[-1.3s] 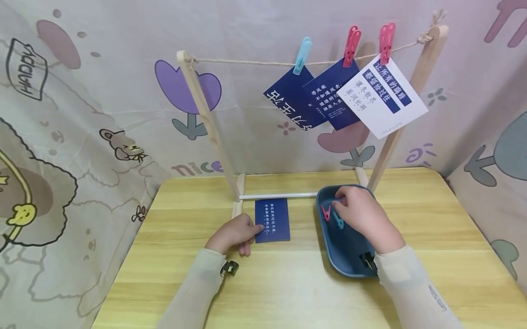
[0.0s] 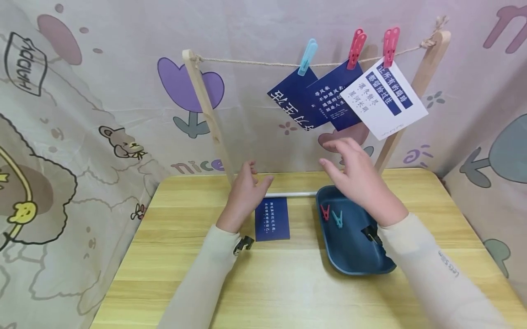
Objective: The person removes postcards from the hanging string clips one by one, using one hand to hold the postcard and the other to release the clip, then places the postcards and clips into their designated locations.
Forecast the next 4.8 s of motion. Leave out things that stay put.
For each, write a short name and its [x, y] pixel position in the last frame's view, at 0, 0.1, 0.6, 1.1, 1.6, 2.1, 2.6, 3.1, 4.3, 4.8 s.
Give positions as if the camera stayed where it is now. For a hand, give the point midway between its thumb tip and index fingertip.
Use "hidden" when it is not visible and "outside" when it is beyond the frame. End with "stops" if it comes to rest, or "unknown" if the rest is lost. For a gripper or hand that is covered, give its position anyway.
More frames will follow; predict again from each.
blue postcard with large white characters: [299, 98] [299, 98] [299, 98] [299, 98] [303, 106] [303, 106] [303, 108] [303, 107] [295, 128] [287, 154]
light blue clothespin: [307, 57] [307, 57] [307, 57] [307, 57] [307, 57] [307, 59] [308, 60] [310, 55] [326, 81] [333, 130]
left hand: [258, 167] [260, 164] [279, 135] [292, 115] [297, 122] [298, 121] [298, 122] [297, 122] [284, 142] [275, 166]
right hand: [318, 153] [315, 146] [306, 111] [306, 82] [307, 35] [302, 26] [304, 31] [307, 22] [331, 58] [338, 113]

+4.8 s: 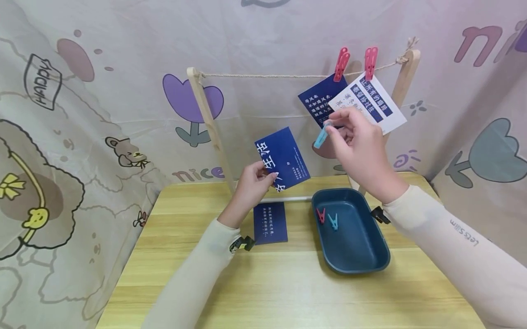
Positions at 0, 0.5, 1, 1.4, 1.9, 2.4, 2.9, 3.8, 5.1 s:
blue postcard with large white characters: [282, 159] [278, 177] [274, 194] [272, 203] [271, 212] [268, 216] [267, 218] [270, 219] [272, 225]
light blue clothespin: [322, 136] [329, 168] [338, 193] [341, 210] [344, 222] [346, 226] [347, 229] stops
left hand: [271, 171] [264, 187] [258, 200] [255, 207] [253, 214] [251, 216] stops
right hand: [325, 121] [329, 157] [334, 182] [334, 200] [335, 212] [336, 217] [335, 220] [339, 219] [343, 210]

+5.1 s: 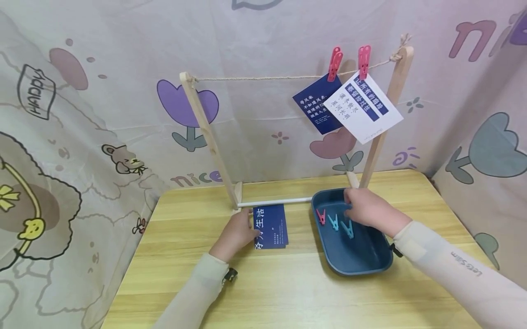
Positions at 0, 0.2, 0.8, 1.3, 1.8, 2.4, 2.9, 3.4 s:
blue postcard with lines of white text: [318, 104] [318, 104] [318, 104] [318, 104] [318, 104] [322, 111] [323, 114] [322, 115]
left hand: [251, 222] [252, 208] [274, 152] [288, 130] [293, 111] [307, 116] [312, 117] [312, 119]
right hand: [342, 211] [341, 199] [343, 149] [348, 120] [345, 82] [333, 53] [336, 40] [335, 45]

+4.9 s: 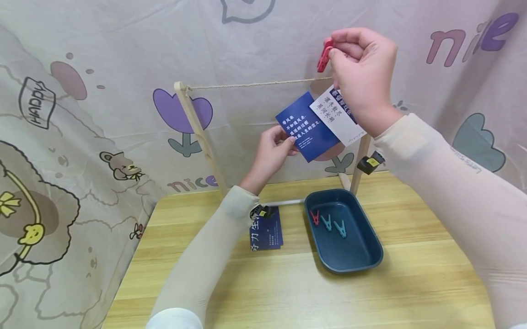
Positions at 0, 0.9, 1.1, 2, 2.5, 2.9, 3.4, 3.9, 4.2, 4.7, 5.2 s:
blue postcard with lines of white text: [307, 126] [291, 149] [290, 154] [274, 179] [267, 194] [259, 203] [251, 211] [248, 220] [246, 223] stops
red clothespin: [324, 56] [326, 95] [326, 110] [331, 156] [330, 189] [331, 212] [330, 222] [333, 227] [333, 230] [333, 233] [332, 235]
left hand: [291, 133] [276, 154] [275, 160] [258, 185] [251, 198] [241, 207] [233, 214] [231, 217] [231, 220] [229, 221] [235, 223]
right hand: [327, 37] [328, 84] [327, 98] [331, 147] [326, 180] [324, 203] [322, 210] [324, 216] [324, 220] [324, 225] [325, 228]

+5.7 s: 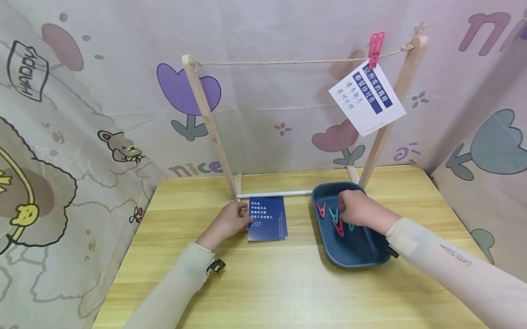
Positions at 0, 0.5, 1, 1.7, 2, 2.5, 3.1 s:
blue postcard with lines of white text: [263, 219] [276, 229] stops
left hand: [244, 214] [250, 206] [282, 174] [318, 139] [328, 129] [340, 111] [354, 115]
right hand: [338, 216] [337, 201] [347, 168] [359, 137] [365, 124] [376, 89] [384, 23]

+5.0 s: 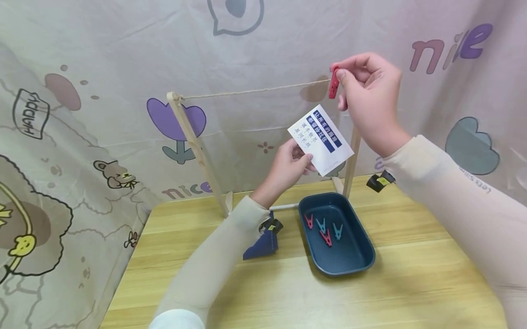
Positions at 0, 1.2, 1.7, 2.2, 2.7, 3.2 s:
white postcard with blue stripes: [321, 140] [276, 176] [259, 189] [252, 199] [253, 219] [253, 227]
pink clothespin: [334, 82] [322, 161] [317, 186] [317, 207] [322, 227] [338, 252]
left hand: [309, 148] [262, 181] [244, 194] [237, 206] [238, 221] [239, 226]
right hand: [333, 65] [315, 156] [311, 191] [310, 213] [314, 227] [329, 243]

